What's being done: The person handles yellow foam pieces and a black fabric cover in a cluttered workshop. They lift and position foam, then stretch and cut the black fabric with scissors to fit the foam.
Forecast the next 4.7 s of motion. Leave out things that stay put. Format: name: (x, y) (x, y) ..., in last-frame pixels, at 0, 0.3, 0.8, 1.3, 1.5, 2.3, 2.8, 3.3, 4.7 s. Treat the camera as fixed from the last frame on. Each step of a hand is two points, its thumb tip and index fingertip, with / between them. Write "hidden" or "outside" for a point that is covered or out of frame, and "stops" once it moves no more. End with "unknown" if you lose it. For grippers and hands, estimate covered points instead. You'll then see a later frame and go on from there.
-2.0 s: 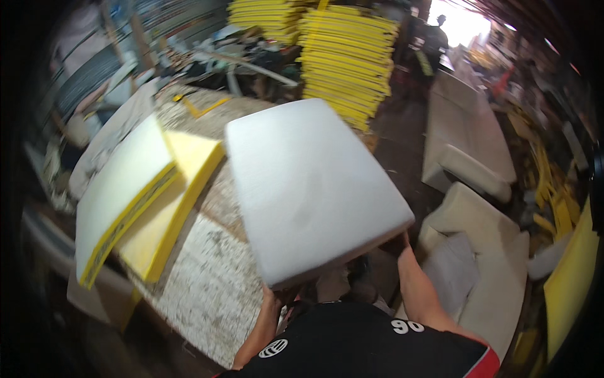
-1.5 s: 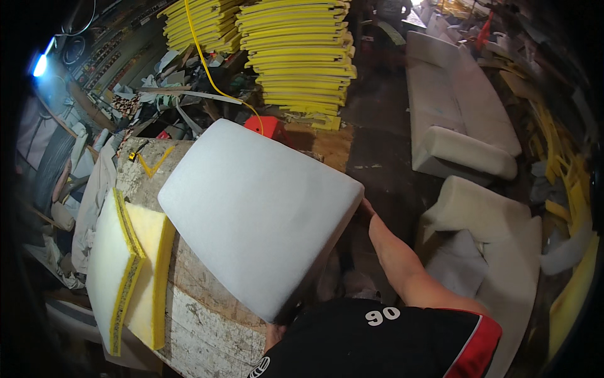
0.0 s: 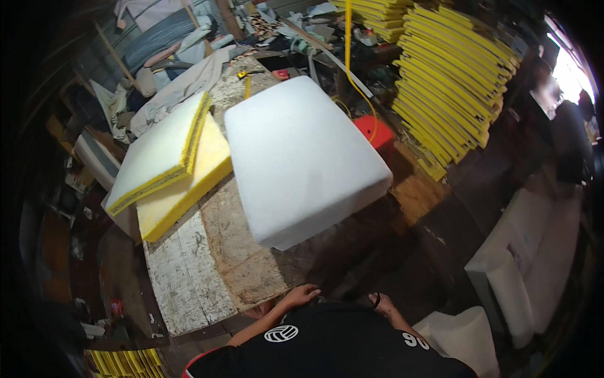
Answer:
long black fabric strip: hidden hidden hidden (373, 125) (373, 125) (373, 125) (373, 125) (373, 125) (393, 98)
left hand: (319, 290)/(316, 286) (365, 259)/(363, 252) (408, 233)/(405, 229) (446, 188)/(442, 185) (429, 180)/(422, 179) (408, 180)/(406, 185) (388, 121)/(384, 129) (406, 117)/(404, 128) (398, 108)/(402, 110)
right hand: (370, 293)/(372, 292) (416, 292)/(419, 293) (435, 280)/(437, 281) (472, 253)/(471, 260) (474, 236)/(473, 242) (457, 136)/(457, 139) (421, 86)/(422, 89) (381, 101)/(379, 102) (415, 90)/(415, 92)

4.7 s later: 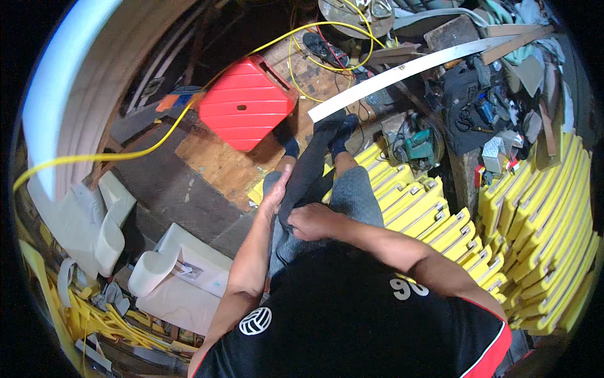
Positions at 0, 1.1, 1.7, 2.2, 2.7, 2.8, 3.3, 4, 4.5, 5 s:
long black fabric strip: (310, 170) (167, 264) (158, 281) (126, 295) (56, 254) (53, 248) (35, 191) hidden hidden hidden
left hand: (293, 174)/(299, 177) (153, 306)/(150, 299) (144, 318)/(141, 312) (127, 319)/(127, 317) (92, 306)/(89, 301) (84, 297)/(82, 293) (44, 231)/(44, 227) unknown
right hand: (297, 229)/(300, 225) (303, 94)/(281, 85) (204, 173)/(199, 165) (94, 237)/(90, 233) unknown

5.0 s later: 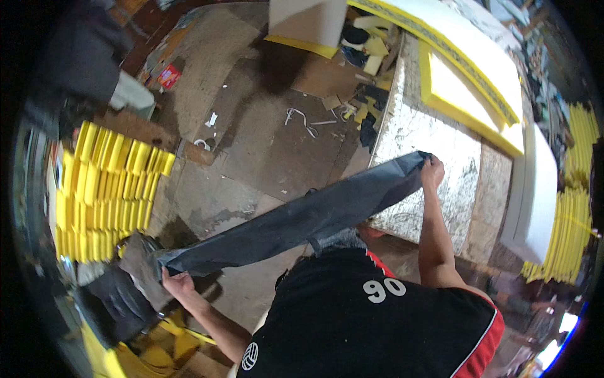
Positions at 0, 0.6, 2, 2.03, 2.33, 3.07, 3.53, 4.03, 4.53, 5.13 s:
layered yellow foam slab with white batting: (458, 43) (458, 43) (458, 43) (458, 43) (437, 38) (434, 39) (436, 60) stops
long black fabric strip: (307, 219) (319, 127) (355, 35) (353, 34) (364, 37) (377, 39) (348, 40) (329, 81) (339, 39) outside
left hand: (164, 268)/(169, 262) (169, 121)/(177, 122) outside/(312, 9) outside/(314, 8) outside/(350, 4) outside (341, 24)/(342, 33) (344, 41)/(346, 48) outside/(343, 7) (383, 1)/(383, 10)
right hand: (427, 162)/(431, 158) (451, 152)/(454, 154) (402, 50)/(404, 51) (401, 50)/(403, 51) (409, 40)/(405, 56) (420, 25)/(416, 45) (426, 82)/(418, 86) (372, 130)/(369, 139) (414, 128)/(402, 127) (453, 100)/(443, 107)

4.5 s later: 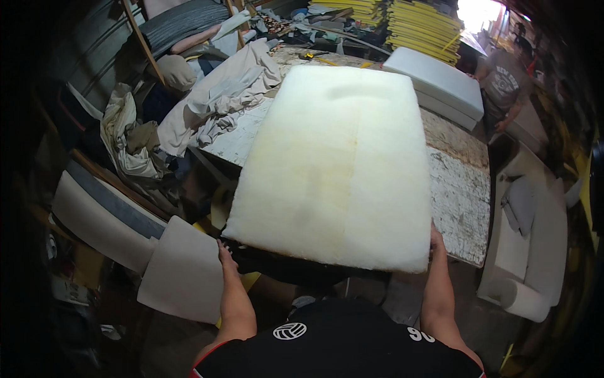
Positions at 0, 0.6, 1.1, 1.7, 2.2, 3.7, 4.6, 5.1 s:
layered yellow foam slab with white batting: (340, 165) (356, 166) (388, 179) (465, 246) (456, 236) (476, 188) stops
long black fabric strip: (307, 272) (248, 243) hidden hidden hidden (510, 276) (545, 272) (550, 214)
left hand: (217, 238)/(226, 243) (240, 193)/(249, 198) (234, 210)/(247, 209) (378, 249)/(382, 255) (370, 257)/(373, 264) (518, 305)/(530, 291) (536, 276)/(533, 276) (543, 212)/(541, 211)
right hand: (431, 216)/(417, 223) (449, 184)/(436, 190) (517, 186)/(501, 196) (533, 296)/(526, 299) (515, 286)/(512, 292) (528, 290)/(523, 286) (555, 282)/(555, 283) (560, 234)/(562, 235)

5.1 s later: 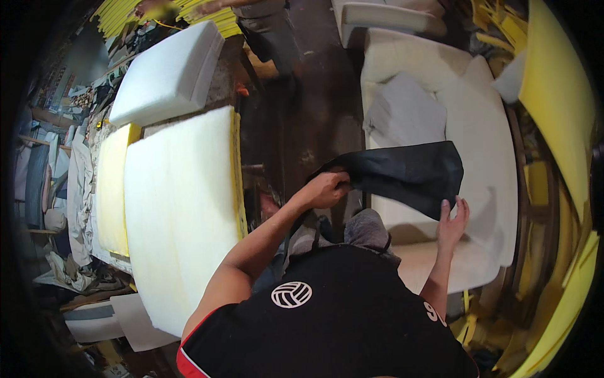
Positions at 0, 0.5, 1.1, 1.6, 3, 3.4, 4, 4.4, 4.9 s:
long black fabric strip: (392, 175) (362, 108) (331, 44) (318, 18) (230, 10) (196, 19) (164, 21) (148, 29) (135, 44)
left hand: (347, 190)/(348, 184) (353, 103)/(346, 98) (317, 54)/(318, 51) (309, 32)/(310, 31) outside (194, 1)/(192, 6) (199, 47)/(201, 52) (182, 55)/(184, 58) (154, 52)/(155, 56)
right hand: (446, 203)/(458, 198) (385, 86)/(371, 74) outside outside outside/(223, 3) (198, 5)/(196, 8) (159, 7)/(157, 6) (141, 18)/(140, 14) (123, 58)/(122, 59)

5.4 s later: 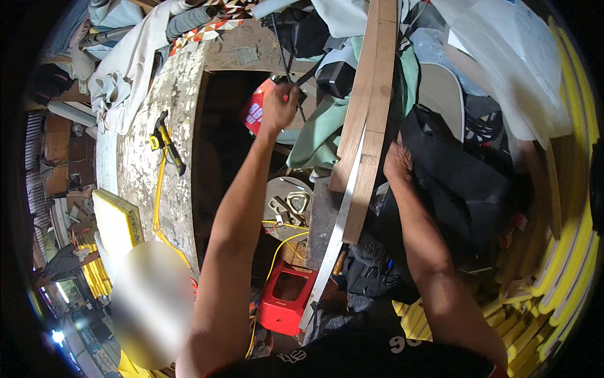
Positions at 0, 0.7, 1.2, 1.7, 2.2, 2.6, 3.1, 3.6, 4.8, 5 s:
wide black fabric piece: (300, 33) (289, 16) (46, 84) (191, 321) (245, 375) outside outside outside (277, 369) outside
left hand: (297, 88)/(294, 89) (265, 12)/(252, 11) (32, 202)/(31, 175) (189, 357)/(183, 340) outside outside outside outside (254, 376)/(254, 371) outside
right hand: (394, 140)/(397, 132) (383, 145)/(385, 134) (393, 136)/(397, 130) (251, 255)/(243, 249) (263, 370)/(271, 372) outside/(255, 371) (218, 362)/(209, 358) (201, 355)/(201, 349) (204, 346)/(205, 333) (170, 324)/(166, 301)

